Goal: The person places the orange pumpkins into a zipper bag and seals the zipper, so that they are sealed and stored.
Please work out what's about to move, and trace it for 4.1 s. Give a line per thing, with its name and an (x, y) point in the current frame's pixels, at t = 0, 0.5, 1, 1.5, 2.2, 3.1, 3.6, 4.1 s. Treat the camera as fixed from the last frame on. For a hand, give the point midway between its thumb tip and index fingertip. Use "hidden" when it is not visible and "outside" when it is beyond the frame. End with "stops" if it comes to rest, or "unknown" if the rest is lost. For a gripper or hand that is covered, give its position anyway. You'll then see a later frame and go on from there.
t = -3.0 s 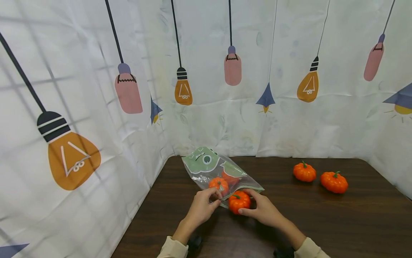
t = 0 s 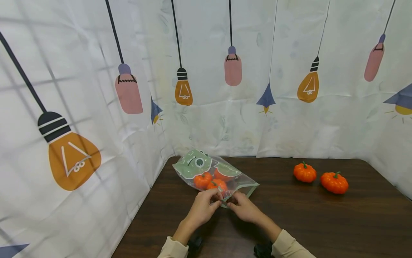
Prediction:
right hand: (221, 204) (227, 201) (242, 190) (261, 174) (280, 163) (298, 166) (299, 171) (298, 173)

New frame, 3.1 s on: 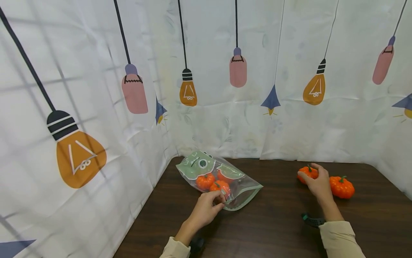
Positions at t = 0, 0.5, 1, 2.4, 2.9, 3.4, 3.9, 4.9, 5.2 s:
small orange pumpkin: (308, 175) (308, 175) (305, 176) (301, 186) (293, 183) (287, 182) (280, 183) (263, 194) (260, 197)
right hand: (303, 169) (303, 174) (303, 176) (296, 187) (288, 184) (283, 183) (277, 183) (260, 196) (256, 199)

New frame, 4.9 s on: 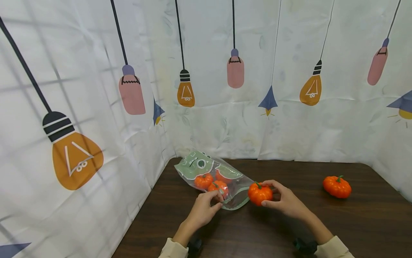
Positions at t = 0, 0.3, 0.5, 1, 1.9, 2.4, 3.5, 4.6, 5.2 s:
small orange pumpkin: (260, 194) (257, 197) (255, 199) (251, 203) (247, 201) (246, 199) (241, 192) (233, 183) (233, 183)
right hand: (257, 196) (253, 199) (251, 200) (247, 205) (242, 202) (243, 199) (241, 201) (232, 200) (232, 201)

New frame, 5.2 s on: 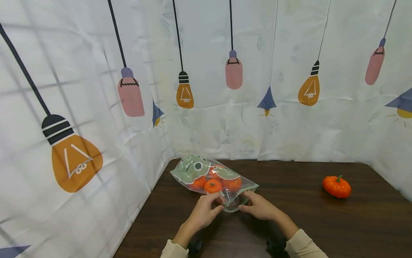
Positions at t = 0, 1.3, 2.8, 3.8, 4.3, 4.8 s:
small orange pumpkin: (337, 187) (337, 187) (336, 185) (334, 187) (329, 189) (328, 187)
right hand: (232, 202) (310, 171) (338, 185) (336, 186) (330, 187) (330, 185)

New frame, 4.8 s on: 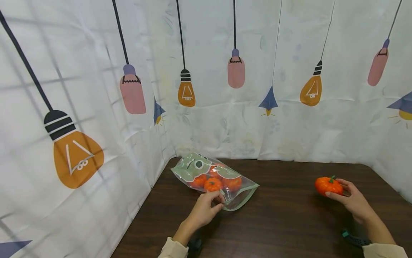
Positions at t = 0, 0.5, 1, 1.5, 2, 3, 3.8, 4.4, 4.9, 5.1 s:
small orange pumpkin: (329, 187) (327, 181) (321, 177) (314, 175) (306, 176) (282, 185) (268, 194) (256, 199) (247, 205) (246, 206)
right hand: (331, 186) (327, 180) (321, 176) (313, 175) (307, 177) (282, 186) (266, 194) (253, 199) (244, 206) (242, 206)

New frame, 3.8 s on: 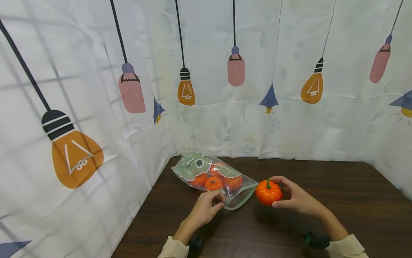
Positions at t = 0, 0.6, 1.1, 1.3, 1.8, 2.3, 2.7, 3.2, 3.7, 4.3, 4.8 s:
small orange pumpkin: (268, 193) (256, 197) (248, 204) (246, 205) (242, 203) (236, 200) (234, 199) (232, 196) (228, 192) (221, 189) (222, 189)
right hand: (267, 193) (254, 197) (245, 205) (242, 205) (238, 202) (233, 200) (232, 200) (233, 201) (230, 201) (226, 201) (238, 191)

